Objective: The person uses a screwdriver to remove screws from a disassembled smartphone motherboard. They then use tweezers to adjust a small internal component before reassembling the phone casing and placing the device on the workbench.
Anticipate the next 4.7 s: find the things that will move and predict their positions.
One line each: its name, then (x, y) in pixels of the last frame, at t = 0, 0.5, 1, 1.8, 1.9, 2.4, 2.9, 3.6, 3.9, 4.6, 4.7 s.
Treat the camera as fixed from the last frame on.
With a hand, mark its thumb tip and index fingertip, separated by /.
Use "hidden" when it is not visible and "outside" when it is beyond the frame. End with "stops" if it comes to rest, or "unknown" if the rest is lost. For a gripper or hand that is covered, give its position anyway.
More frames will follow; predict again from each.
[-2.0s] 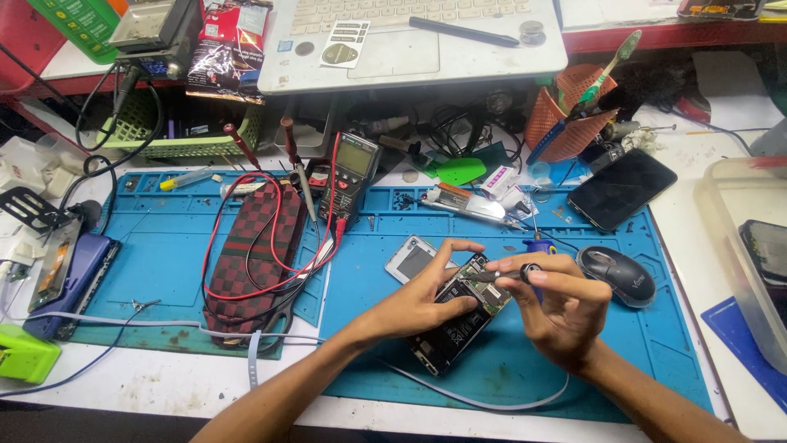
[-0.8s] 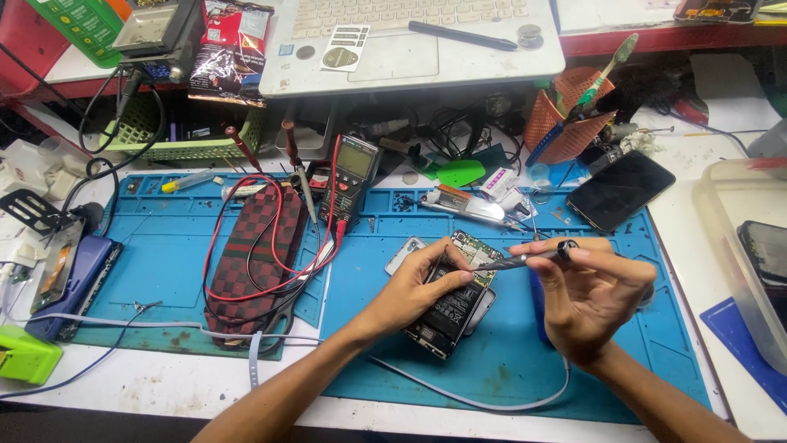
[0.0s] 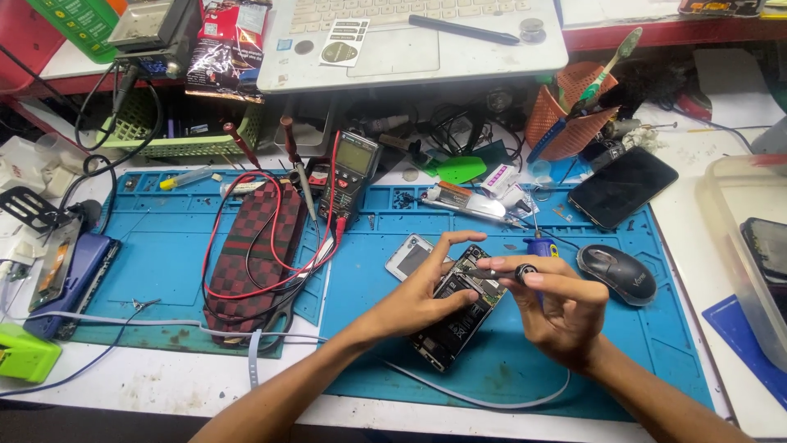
opened smartphone with exposed motherboard: (461, 309) (461, 311) (454, 296) (452, 291) (454, 291) (454, 298) (463, 316) (460, 317) (461, 316) stops
black precision screwdriver: (502, 274) (498, 277) (525, 254) (523, 258) (526, 255) (523, 259) (503, 280) (498, 286) (503, 285) (509, 275) (506, 275)
left hand: (478, 292)/(484, 239) (481, 297)/(487, 243) (471, 270)/(470, 264) (469, 267)/(465, 265) (469, 267)/(464, 266) (476, 284)/(471, 235) (479, 286)/(488, 256) (478, 287)/(485, 252) (479, 288)/(485, 251) (476, 282)/(478, 242) (476, 282)/(478, 242)
right hand: (509, 286)/(539, 279) (501, 291)/(536, 285) (542, 262)/(583, 258) (535, 262)/(582, 263) (539, 257)/(589, 259) (537, 263)/(581, 262) (515, 292)/(543, 287) (498, 298)/(527, 292) (497, 299)/(523, 291) (514, 287)/(547, 279) (512, 287)/(544, 280)

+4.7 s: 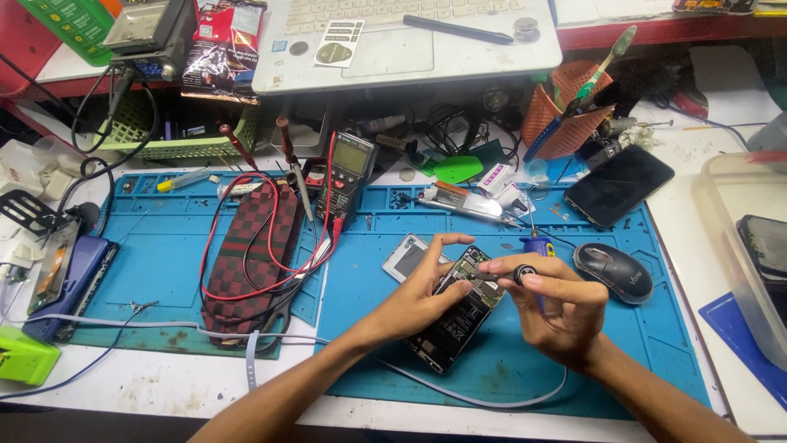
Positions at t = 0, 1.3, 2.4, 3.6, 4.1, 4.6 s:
opened smartphone with exposed motherboard: (457, 310) (458, 310) (448, 289) (450, 292) (448, 288) (439, 262)
black precision screwdriver: (500, 274) (497, 277) (510, 270) (509, 270) (504, 266) (521, 264)
left hand: (472, 282)/(474, 241) (472, 282)/(476, 243) (454, 258)/(451, 221) (458, 262)/(456, 225) (455, 268)/(452, 227) (442, 243)/(440, 215)
right hand: (507, 287)/(537, 279) (503, 292)/(530, 281) (516, 280)/(547, 274) (499, 282)/(548, 272) (499, 268)/(528, 263) (520, 227)/(524, 209)

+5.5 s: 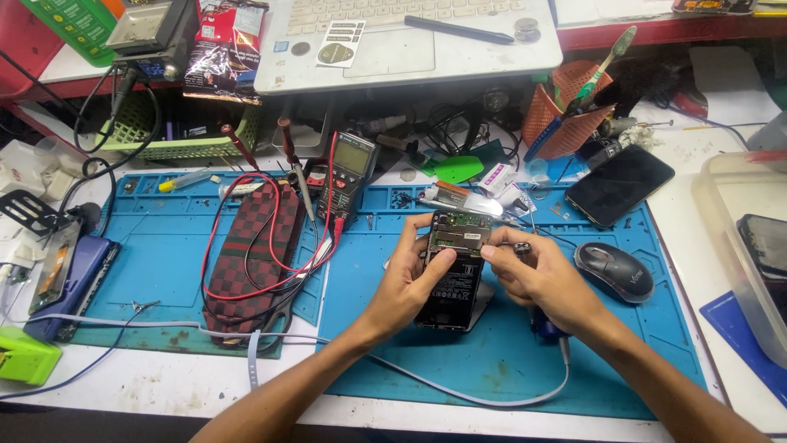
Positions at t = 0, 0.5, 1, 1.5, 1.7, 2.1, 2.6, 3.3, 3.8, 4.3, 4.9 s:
right hand: (485, 255)/(474, 262) (484, 260)/(476, 261) (481, 262)/(478, 266) (475, 261)/(479, 269) (478, 262)/(482, 269) (479, 261)/(477, 269) (481, 266)/(475, 267) stops

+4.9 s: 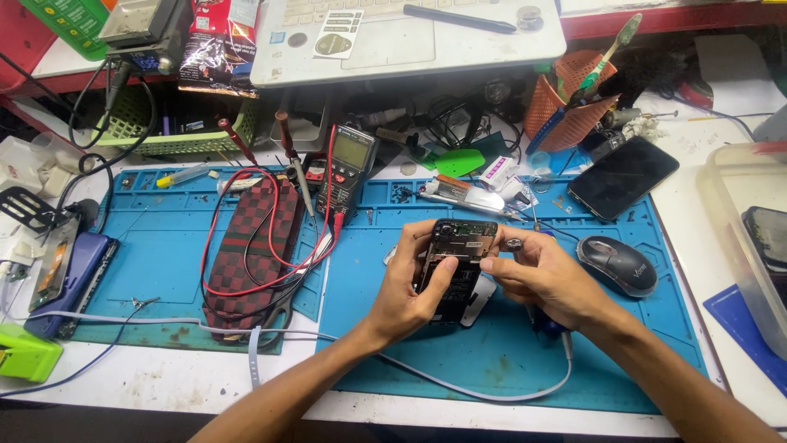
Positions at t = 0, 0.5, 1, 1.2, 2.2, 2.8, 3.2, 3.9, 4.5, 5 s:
black precision screwdriver: (518, 255) (518, 256) (518, 256) (518, 257) (519, 263) (522, 282) (524, 285) stops
left hand: (449, 258)/(451, 229) (450, 259)/(451, 229) (450, 261)/(452, 231) (451, 260)/(451, 230) (448, 259)/(449, 228) (449, 260)/(450, 229) (444, 255)/(446, 224) (447, 255)/(445, 224) (447, 252)/(445, 221) (446, 246)/(439, 214)

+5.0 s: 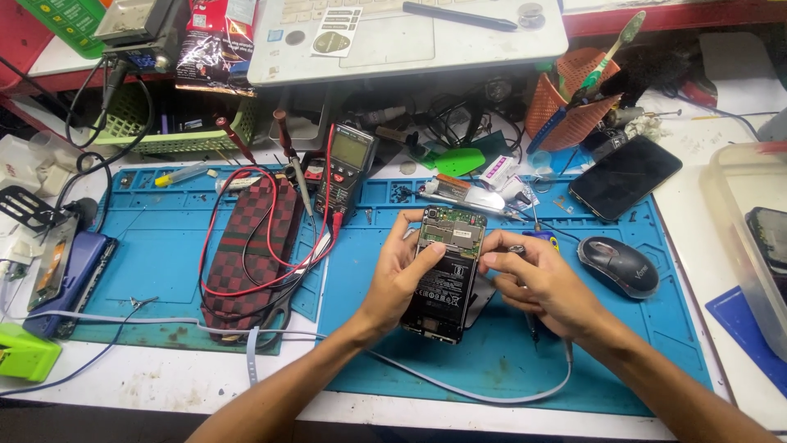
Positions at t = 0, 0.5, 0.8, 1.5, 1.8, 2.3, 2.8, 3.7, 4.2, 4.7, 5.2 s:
opened smartphone with exposed motherboard: (444, 274) (439, 270) (430, 267) (431, 269) (427, 267) (428, 266) (426, 264) (430, 269) (423, 261) stops
black precision screwdriver: (525, 292) (521, 284) (522, 293) (493, 283) stops
metal tweezers: hidden hidden hidden hidden hidden (732, 13) (548, 263) (570, 220) (527, 231) (508, 229) (506, 246)
left hand: (447, 247)/(440, 214) (438, 244)/(426, 213) (443, 243)/(423, 212) (448, 246)/(425, 214) (436, 246)/(415, 216) (439, 237)/(417, 214) (441, 245)/(417, 207) (451, 252)/(426, 213) (441, 240)/(414, 202) stops
right hand: (484, 262)/(471, 262) (506, 245)/(485, 227) (498, 248)/(482, 236) (533, 113)/(535, 79) (559, 86)/(575, 56) (702, 21)/outside (524, 232)/(490, 203) (516, 226)/(520, 226) (559, 202)/(519, 179) (515, 226)/(495, 224) (497, 255)/(482, 238)

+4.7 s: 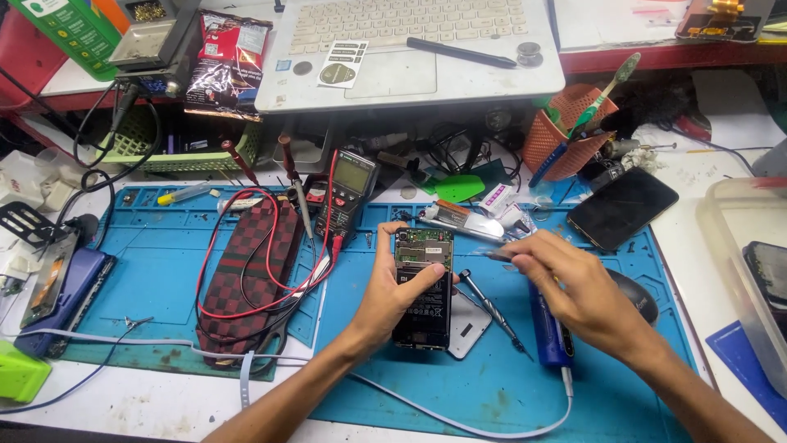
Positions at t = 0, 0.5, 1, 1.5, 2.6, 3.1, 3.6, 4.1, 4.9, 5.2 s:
metal tweezers: (510, 258) (509, 276) (506, 278) (499, 281) (494, 288) (495, 293) stops
left hand: (442, 267)/(416, 229) (443, 272)/(419, 234) (446, 276)/(421, 235) (447, 282)/(424, 240) (444, 279)/(428, 249) (440, 280)/(426, 252) (445, 286)/(426, 256) stops
right hand: (517, 256)/(497, 253) (499, 284)/(484, 266) (500, 283)/(482, 275) (500, 285)/(483, 279) (498, 293)/(482, 291) (498, 295)/(482, 295) (497, 303)/(480, 301) (492, 304)/(484, 307) stops

